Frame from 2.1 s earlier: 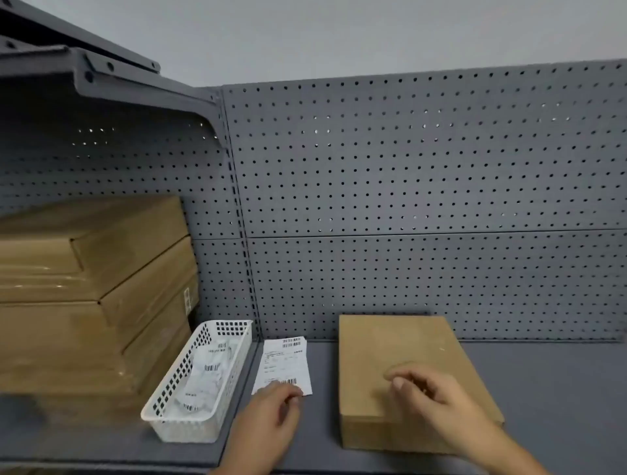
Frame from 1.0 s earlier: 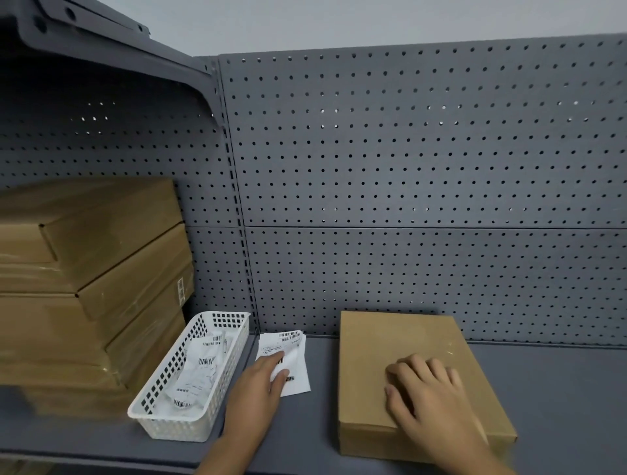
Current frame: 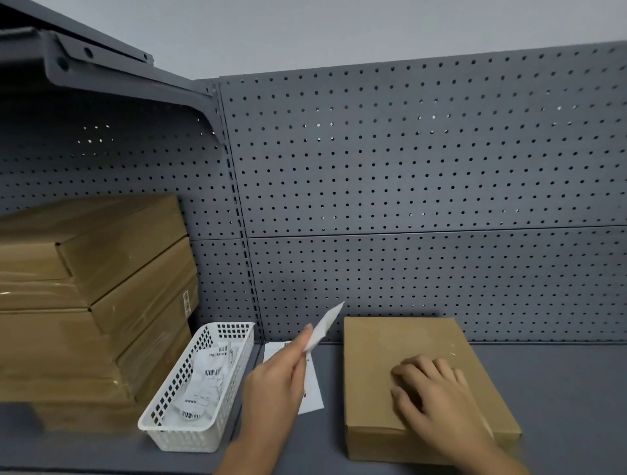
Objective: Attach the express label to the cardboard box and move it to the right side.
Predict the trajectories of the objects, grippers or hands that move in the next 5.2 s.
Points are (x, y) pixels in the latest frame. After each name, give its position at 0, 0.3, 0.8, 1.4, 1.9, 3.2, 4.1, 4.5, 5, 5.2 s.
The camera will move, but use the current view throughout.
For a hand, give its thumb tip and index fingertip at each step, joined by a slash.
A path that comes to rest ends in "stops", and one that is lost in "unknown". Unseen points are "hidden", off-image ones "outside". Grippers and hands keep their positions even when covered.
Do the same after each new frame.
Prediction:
white express label: (322, 329) (380, 352) (377, 336) (399, 357) (409, 353) (410, 350) (409, 343) (407, 346) stops
left hand: (302, 359)/(311, 328) (376, 380)/(386, 341) (384, 387)/(397, 346) (391, 377)/(402, 346) (391, 372)/(408, 343) (400, 355)/(407, 344) (397, 350)/(411, 343) (395, 348)/(407, 341) (396, 352)/(405, 350) (397, 353)/(405, 350)
right hand: (396, 388)/(393, 380) (399, 361)/(387, 343) (402, 374)/(389, 364) (407, 374)/(395, 361) (408, 369)/(397, 361) (409, 362)/(405, 339) (411, 367)/(407, 339) (409, 365)/(402, 341) (414, 360)/(402, 354) (416, 356)/(404, 357)

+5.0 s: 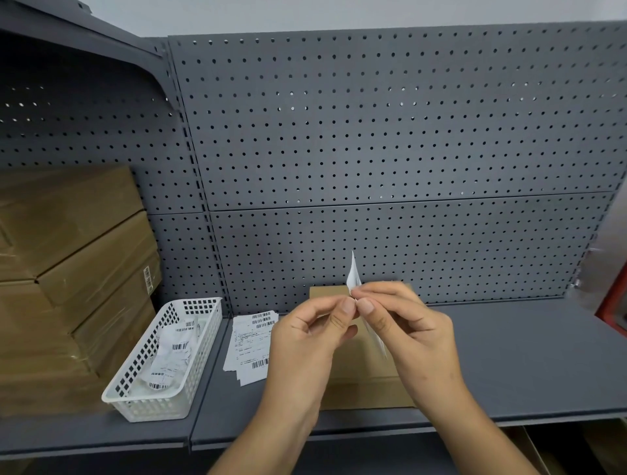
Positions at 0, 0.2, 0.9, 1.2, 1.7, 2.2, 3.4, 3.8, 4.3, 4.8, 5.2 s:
white express label: (359, 297) (359, 298) (364, 315) (363, 310) (363, 313) (362, 322) (353, 329) (352, 319) (373, 299) (375, 302) (369, 307)
translucent label backing paper: hidden hidden hidden hidden hidden (347, 309) (336, 316) (330, 353) (285, 319) (152, 307) (172, 360)
left hand: (350, 303)/(358, 301) (351, 304)/(358, 302) (351, 308)/(355, 301) (356, 313)/(361, 302) (354, 311)/(355, 305) (332, 306)/(337, 309) (320, 309)/(326, 314) (303, 315)/(326, 307) (258, 304)/(256, 288) (157, 331)/(164, 316) (166, 373)/(174, 382)
right hand: (365, 309)/(354, 303) (367, 305)/(356, 306) (376, 302)/(364, 299) (375, 303)/(362, 299) (366, 305)/(358, 308) (368, 305)/(361, 309) (361, 304)/(359, 312) (373, 302)/(372, 308) (427, 289)/(433, 296) (402, 290)/(410, 301) (399, 293)/(404, 298)

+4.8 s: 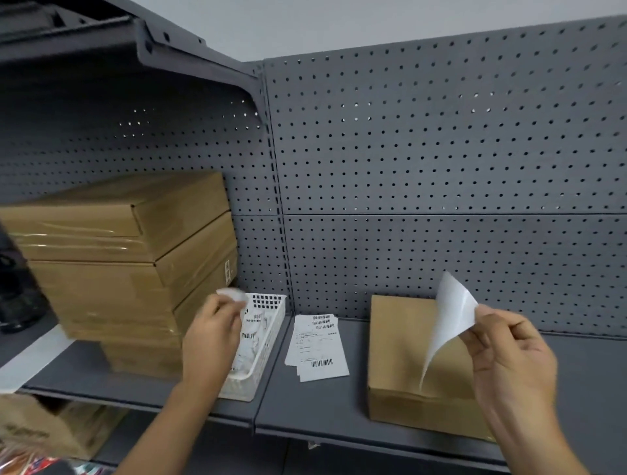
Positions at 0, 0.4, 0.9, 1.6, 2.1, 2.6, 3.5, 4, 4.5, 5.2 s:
white express label: (449, 318) (443, 322) (441, 320) (412, 338) (433, 342) (442, 326) (441, 323) stops
translucent label backing paper: (233, 297) (243, 347) stops
left hand: (235, 318)/(241, 306) (238, 357)/(244, 367) (318, 302)/(323, 304) (398, 323)/(416, 324) (414, 334)/(425, 322) (409, 329)/(399, 298) (417, 335)/(416, 314) (411, 338)/(414, 318) (408, 334)/(412, 310) (411, 334)/(414, 308)
right hand: (480, 309)/(491, 322) (476, 312)/(483, 318) (472, 307)/(469, 315) (448, 391)/(448, 384) (456, 348)/(470, 320) (465, 338)/(459, 324) (455, 335)/(452, 314) (456, 337)/(449, 315) (452, 346)/(448, 313) (465, 338)/(460, 304)

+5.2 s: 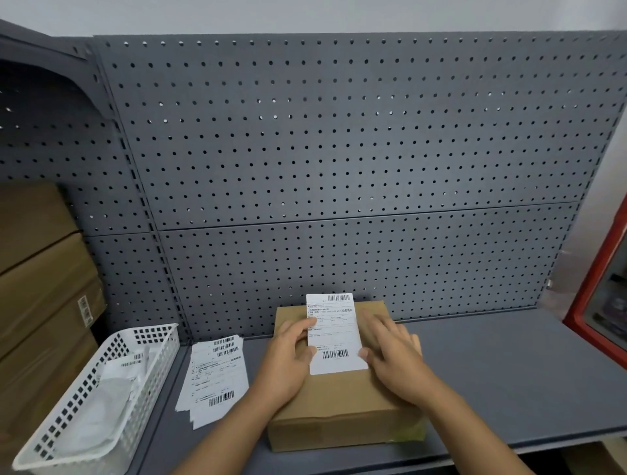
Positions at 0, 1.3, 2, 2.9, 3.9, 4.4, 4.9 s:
left hand: (313, 348)/(314, 319) (318, 332)/(315, 316) (319, 304)/(296, 306) (308, 298)/(289, 300) (325, 343)/(329, 322) (323, 376)/(326, 348) (272, 380)/(268, 361)
right hand: (363, 343)/(356, 309) (345, 315)/(357, 315) (337, 306)/(358, 307) (346, 298)/(365, 307) (357, 345)/(345, 333) (365, 377)/(341, 362) (404, 385)/(408, 373)

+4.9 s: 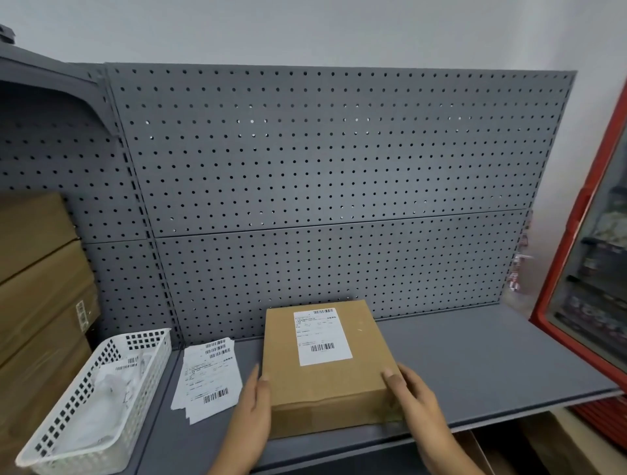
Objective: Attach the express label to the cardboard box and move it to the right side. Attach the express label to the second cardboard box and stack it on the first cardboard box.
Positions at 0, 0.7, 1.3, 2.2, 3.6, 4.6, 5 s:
wide cardboard box: (328, 364) (390, 336) (493, 330) (491, 332) hidden hidden hidden
taped cardboard box: (31, 233) (31, 233) (31, 233) (31, 233) (31, 233) outside outside
white express label: (321, 336) (383, 311) (484, 306) (483, 309) hidden hidden hidden
left hand: (267, 371)/(261, 356) (343, 347)/(338, 331) (462, 329)/(431, 324) (465, 332)/(431, 326) (128, 369)/(113, 332) outside outside
right hand: (385, 369)/(388, 360) (464, 346)/(453, 340) (572, 335)/(560, 334) (564, 326)/(557, 322) (206, 340)/(216, 325) outside outside

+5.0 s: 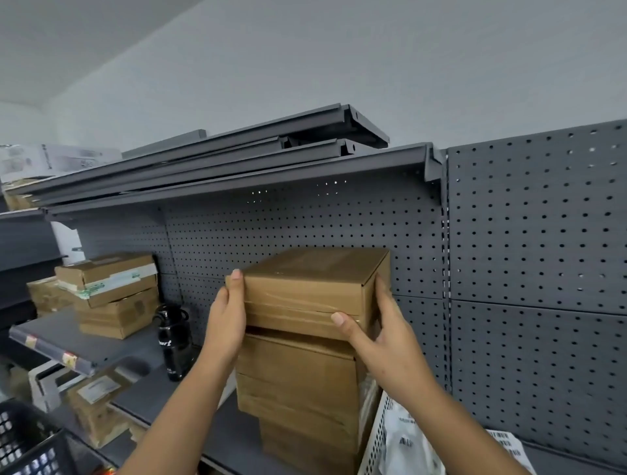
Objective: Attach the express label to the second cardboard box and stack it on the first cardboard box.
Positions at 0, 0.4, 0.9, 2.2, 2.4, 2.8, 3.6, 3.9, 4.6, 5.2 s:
taped cardboard box: (312, 291) (403, 295) outside outside outside outside stops
white express label: outside outside outside outside outside outside (541, 456) outside outside outside
left hand: (235, 266)/(243, 278) (303, 273)/(318, 280) (560, 368)/(536, 356) outside outside outside outside outside outside outside
right hand: (335, 312)/(374, 265) (479, 329)/(515, 264) outside outside outside outside outside outside outside outside

